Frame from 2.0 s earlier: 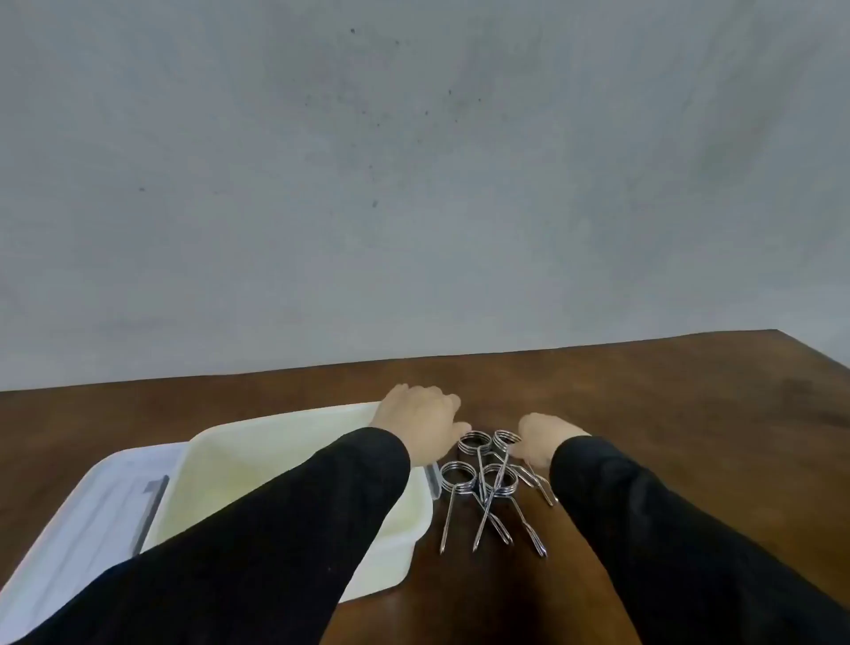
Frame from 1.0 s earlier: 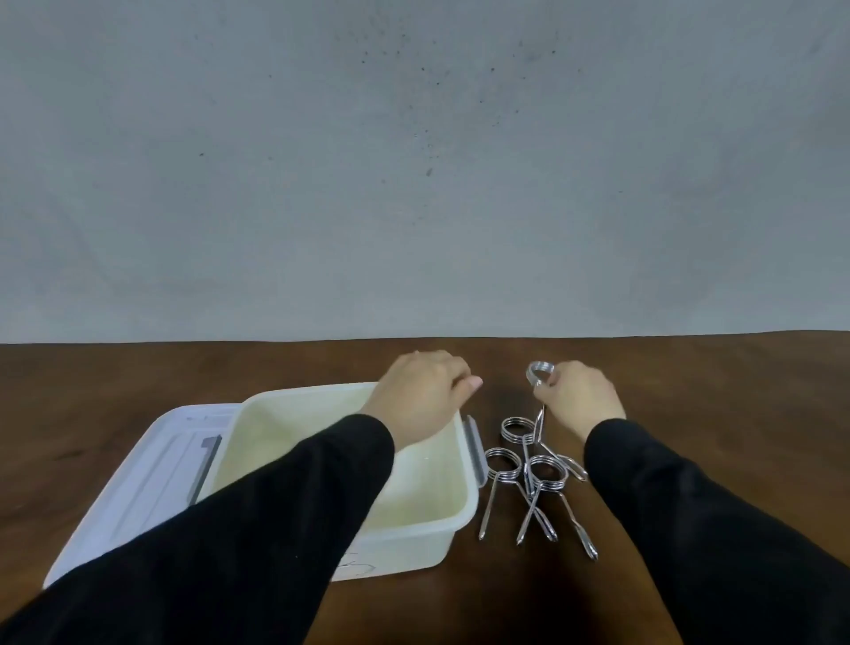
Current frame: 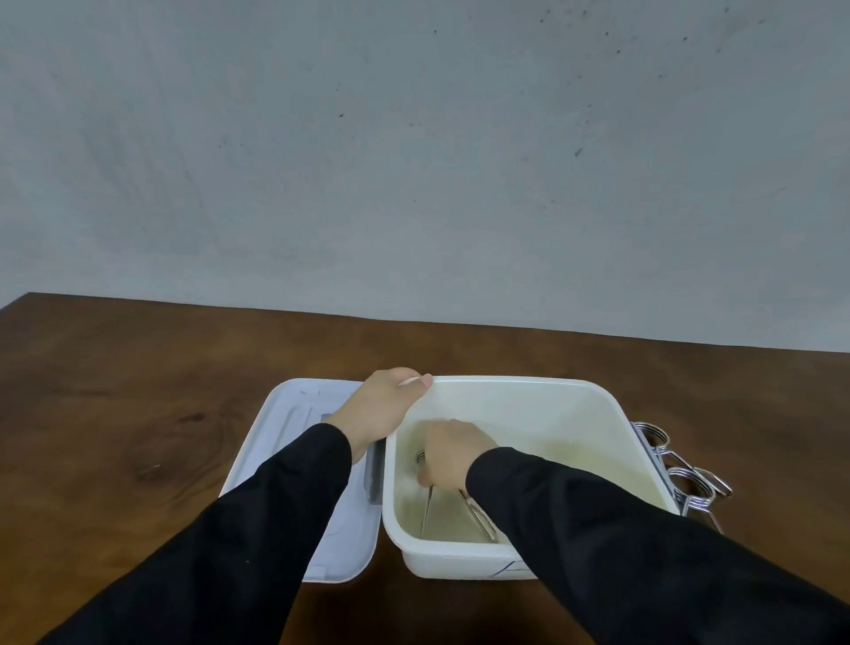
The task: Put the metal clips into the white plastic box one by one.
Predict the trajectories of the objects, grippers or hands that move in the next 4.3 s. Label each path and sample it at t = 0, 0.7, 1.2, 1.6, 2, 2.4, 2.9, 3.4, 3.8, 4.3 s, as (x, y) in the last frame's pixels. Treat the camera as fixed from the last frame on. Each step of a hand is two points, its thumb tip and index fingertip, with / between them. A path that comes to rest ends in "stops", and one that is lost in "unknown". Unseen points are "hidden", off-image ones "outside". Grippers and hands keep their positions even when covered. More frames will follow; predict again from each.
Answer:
metal spring clip: (660, 451) (660, 451) (642, 441) (650, 377) (483, 431) (431, 473) stops
metal spring clip: (699, 501) (699, 501) (699, 501) (699, 501) (699, 501) (699, 501) (699, 501) (695, 503) (692, 505) (684, 478)
left hand: (426, 372)/(431, 380) (432, 373)/(431, 400) (433, 374)/(438, 400) (430, 372)/(437, 396) (429, 372)/(421, 402) (426, 370)/(435, 378) (427, 370)/(432, 377) (430, 374)/(431, 399) (432, 372)/(438, 392) (431, 374)/(437, 392)
right hand: (429, 469)/(433, 459) (632, 338)/(631, 357) (652, 450)/(652, 455) (643, 372)/(646, 385) (470, 425)/(487, 434) (422, 459)/(425, 445) (410, 463)/(427, 450) (569, 341)/(579, 362) (671, 484)/(692, 499) (673, 462)/(687, 477)

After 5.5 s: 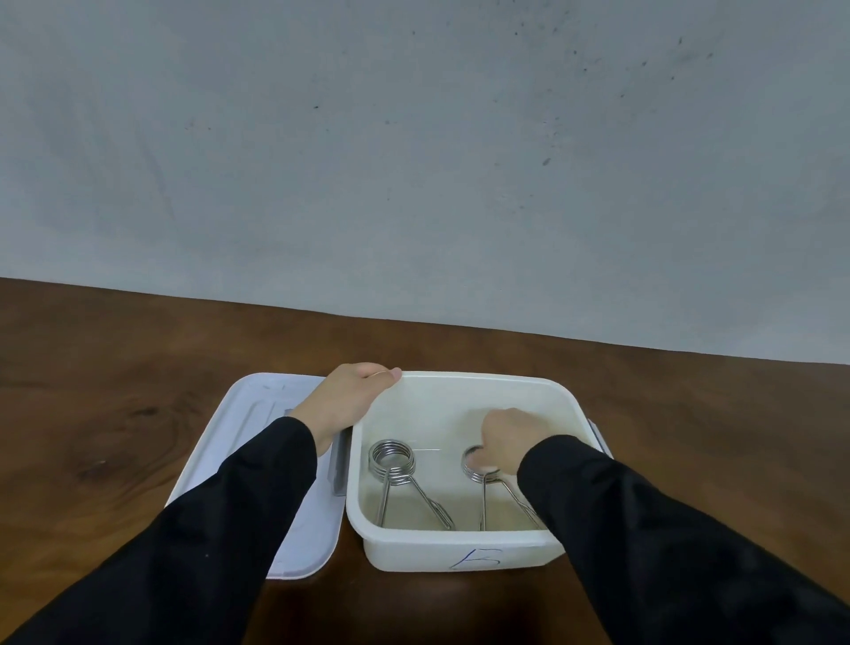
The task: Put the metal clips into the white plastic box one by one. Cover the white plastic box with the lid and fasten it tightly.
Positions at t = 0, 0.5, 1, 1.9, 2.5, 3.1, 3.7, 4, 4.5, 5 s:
metal spring clip: (623, 507) (623, 507) (607, 507) (493, 471) (485, 471) (485, 473) (485, 473) (485, 473) hidden hidden
pale lavender plastic lid: (262, 468) (262, 468) (262, 468) (262, 468) (262, 468) (262, 468) (268, 463) (273, 411) (492, 377) (466, 443)
left hand: (397, 366)/(401, 379) (400, 368)/(405, 389) (401, 369)/(405, 389) (400, 369)/(403, 387) (397, 365)/(401, 373) (321, 364)/(333, 375) (308, 578)/(310, 585) (229, 490)/(240, 459) (343, 275)/(356, 288) (382, 397)/(390, 412)
right hand: (473, 448)/(493, 451) (602, 445)/(599, 442) (599, 478)/(597, 469) (487, 466)/(501, 457) (463, 474)/(491, 458) (442, 440)/(463, 442) (421, 507)/(455, 538) (424, 504)/(423, 512) (637, 379)/(656, 333) (581, 435)/(578, 424)

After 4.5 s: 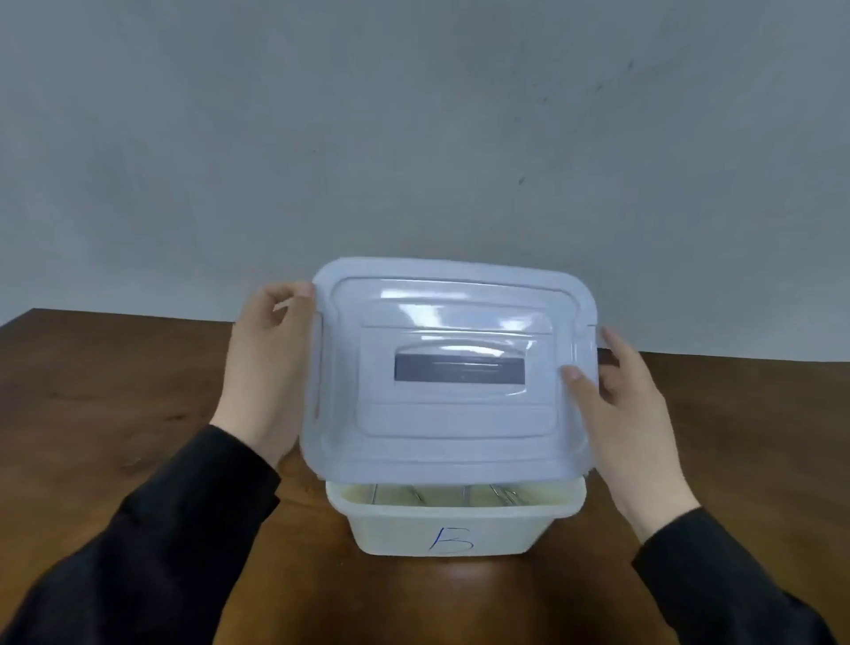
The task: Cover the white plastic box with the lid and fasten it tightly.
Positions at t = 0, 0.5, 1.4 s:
pale lavender plastic lid: (454, 371) (448, 440) (449, 443)
left hand: (306, 284)/(322, 296) (364, 394)/(373, 408) (370, 417)/(344, 392)
right hand: (570, 364)/(591, 325) (545, 425)/(546, 416) (540, 437)/(542, 412)

